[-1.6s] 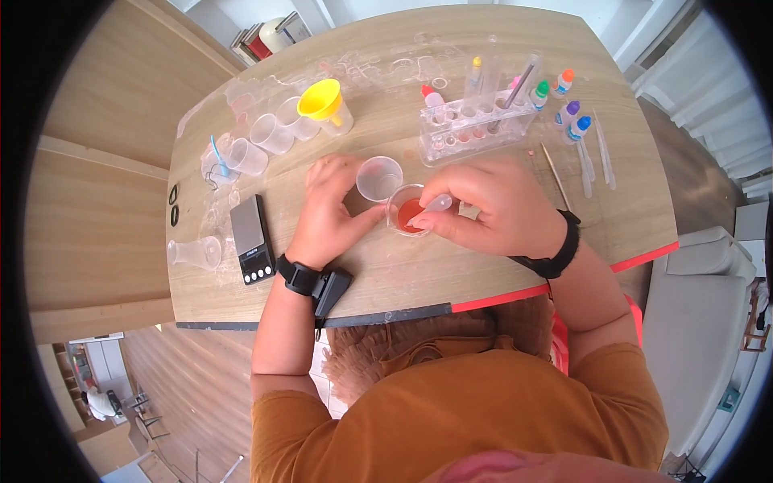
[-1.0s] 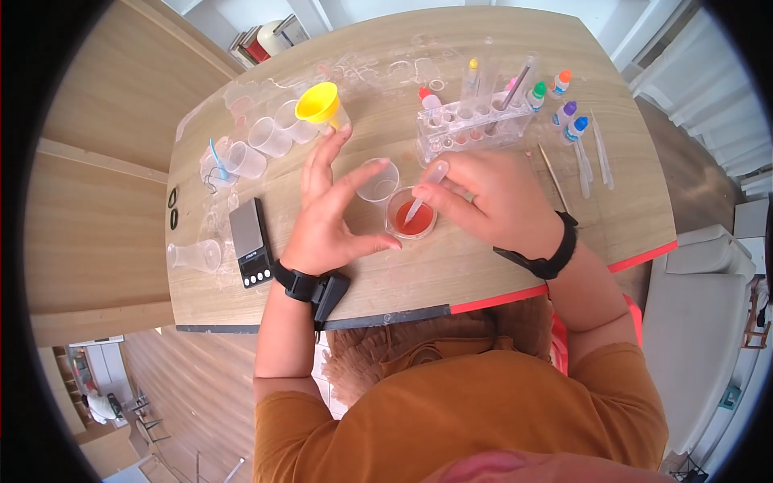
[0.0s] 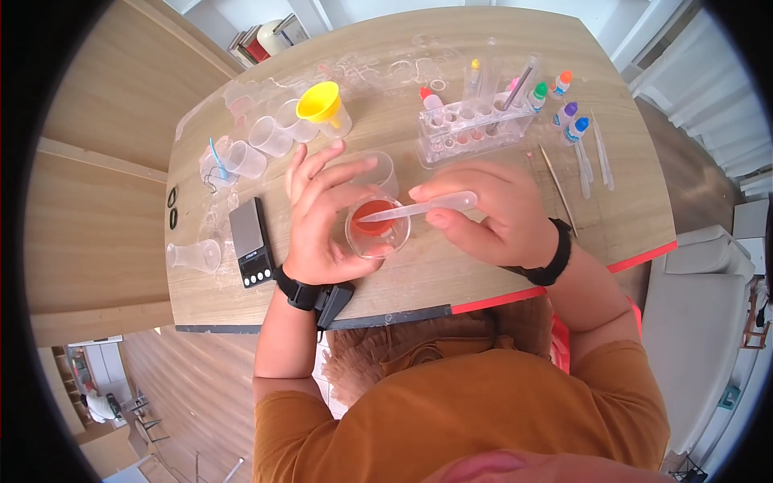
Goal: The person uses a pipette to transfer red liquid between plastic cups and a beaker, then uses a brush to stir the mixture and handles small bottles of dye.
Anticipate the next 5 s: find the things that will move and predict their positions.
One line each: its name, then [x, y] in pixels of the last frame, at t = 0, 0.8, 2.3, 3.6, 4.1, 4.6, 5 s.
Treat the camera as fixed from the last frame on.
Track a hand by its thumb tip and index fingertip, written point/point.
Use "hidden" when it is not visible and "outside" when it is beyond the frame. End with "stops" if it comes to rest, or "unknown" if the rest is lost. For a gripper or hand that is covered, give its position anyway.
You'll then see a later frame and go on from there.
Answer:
clear plastic pipette: [418, 209] [408, 198] [414, 187] [414, 182] [455, 144] [434, 166] [447, 156]
clear beaker with red liquid: [377, 226] [339, 199] [359, 191] [357, 178] [337, 161] [340, 163] [344, 165]
left hand: [393, 240]/[377, 192] [360, 231]/[335, 166] [366, 226]/[352, 164] [359, 194]/[338, 151] [342, 178]/[320, 140] [344, 178]/[321, 138] [348, 181]/[325, 139]
right hand: [426, 219]/[424, 201] [427, 220]/[417, 192] [436, 203]/[434, 179] [429, 198]/[420, 169] [470, 146]/[465, 130] [450, 162]/[452, 153] [463, 155]/[461, 143]

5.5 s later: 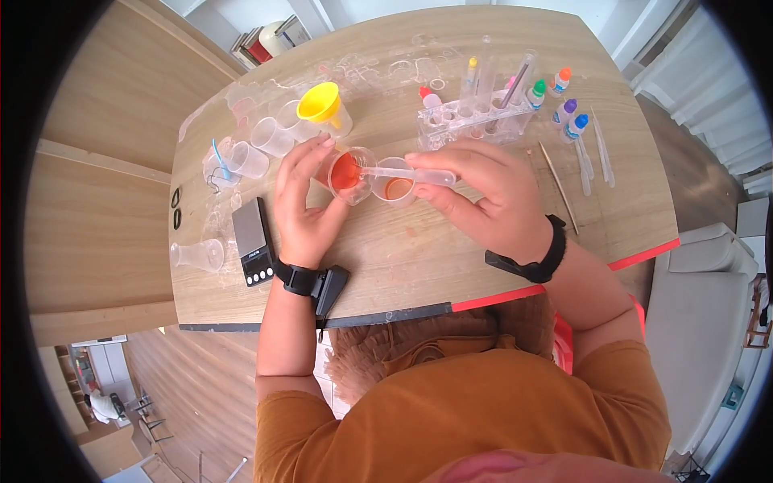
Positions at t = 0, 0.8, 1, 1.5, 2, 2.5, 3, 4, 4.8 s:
clear plastic pipette: [405, 174] [401, 184] [402, 185] [408, 177] [451, 136] [432, 162] [444, 156] [403, 181] [429, 156]
right hand: [422, 194]/[413, 161] [424, 199]/[409, 179] [424, 196]/[410, 176] [426, 190]/[415, 165] [472, 130]/[465, 119] [443, 161]/[446, 152] [458, 153]/[456, 142] [426, 196]/[408, 175] [446, 164]/[436, 140]

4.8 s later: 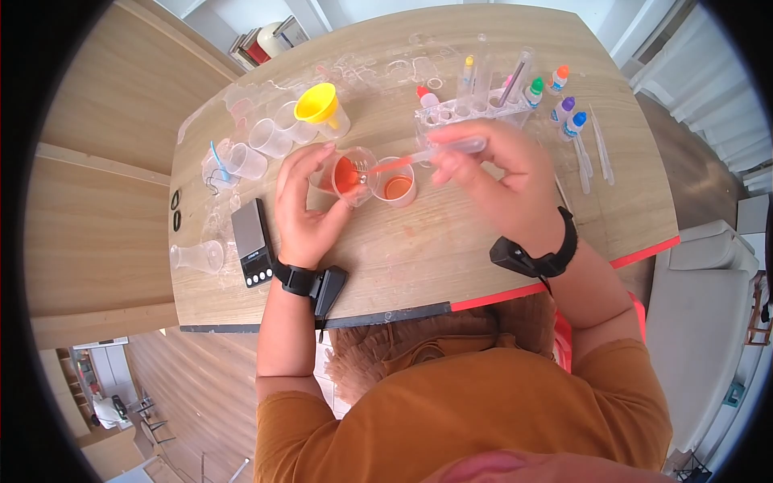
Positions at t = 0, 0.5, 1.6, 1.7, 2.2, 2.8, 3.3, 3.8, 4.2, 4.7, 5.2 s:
clear plastic pipette: [425, 156] [436, 151] [410, 167] [402, 176] [399, 182] [398, 186] [437, 147] [433, 158] [430, 163] [405, 166] [398, 182]
clear beaker with red liquid: [349, 174] [333, 163] [345, 172] [348, 175] [349, 176] [351, 177] [345, 169] [339, 165] [343, 169] [348, 174] hidden
left hand: [360, 187]/[332, 146] [344, 177]/[313, 143] [357, 184]/[327, 145] [357, 185]/[329, 147] unknown
right hand: [442, 164]/[432, 140] [451, 143]/[448, 132] [439, 174]/[430, 151] [425, 190]/[412, 166] [421, 195]/[404, 174] [414, 208]/[403, 180] [462, 144]/[451, 129] [446, 153]/[447, 142] [441, 160]/[443, 150] [433, 180]/[420, 153] [421, 196]/[403, 173]

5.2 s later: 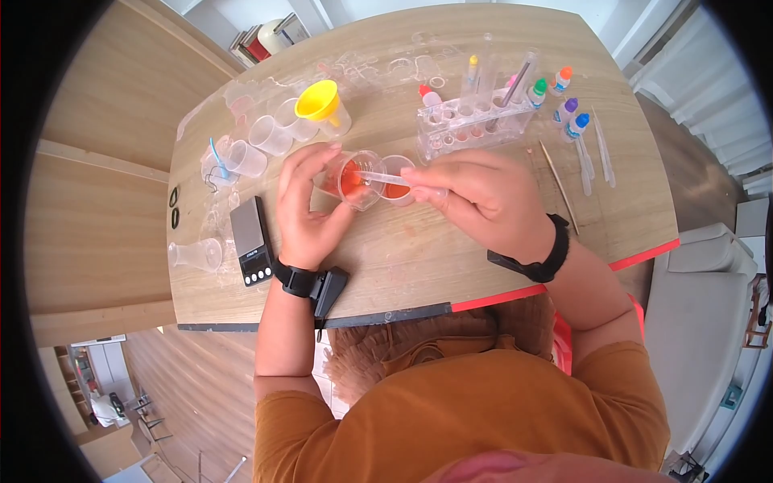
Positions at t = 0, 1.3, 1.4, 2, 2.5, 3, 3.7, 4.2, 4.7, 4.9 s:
clear plastic pipette: [401, 181] [455, 146] [443, 154] [439, 165] [399, 177] [402, 183] [423, 161] [450, 145] [437, 162] [448, 152]
right hand: [425, 196]/[407, 173] [472, 138]/[465, 125] [460, 147]/[457, 134] [452, 161]/[452, 149] [423, 199]/[409, 173] [425, 197]/[408, 178] [443, 172]/[433, 148] [466, 138]/[459, 125] [447, 153]/[450, 146] [460, 137]/[460, 135]

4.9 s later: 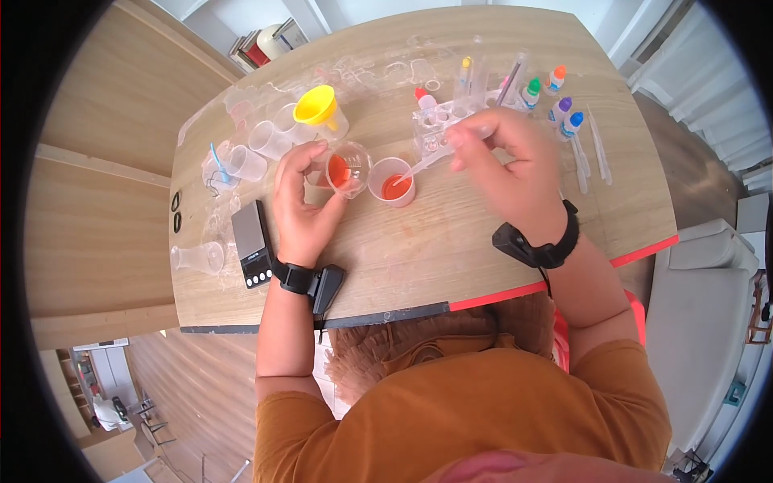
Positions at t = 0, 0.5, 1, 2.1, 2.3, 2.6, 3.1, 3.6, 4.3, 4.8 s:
clear plastic pipette: [441, 153] [403, 174] [397, 183] [448, 141] [438, 150] [433, 161] [450, 141] [399, 177] [402, 176] [431, 148]
right hand: [452, 138]/[452, 136] [424, 185]/[411, 163] [420, 197]/[404, 178] [465, 130]/[456, 121] [454, 141]/[451, 130] [441, 153]/[443, 142] [464, 138]/[460, 124] [423, 187]/[408, 169] [422, 186]/[409, 165] [453, 143]/[445, 130]

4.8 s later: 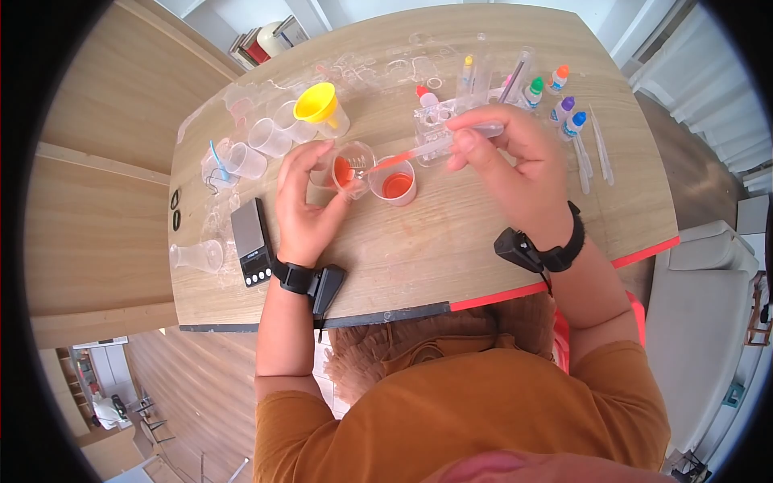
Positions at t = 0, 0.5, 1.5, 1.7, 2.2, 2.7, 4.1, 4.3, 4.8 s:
clear plastic pipette: [434, 146] [436, 149] [405, 171] [400, 177] [399, 179] [404, 176] [438, 155] [415, 164] [399, 180]
right hand: [456, 142]/[447, 128] [451, 145]/[451, 134] [428, 182]/[419, 159] [419, 192]/[408, 169] [425, 189]/[408, 172] [423, 187]/[410, 165] [457, 148]/[456, 139] [441, 169]/[433, 147] [420, 193]/[408, 174]

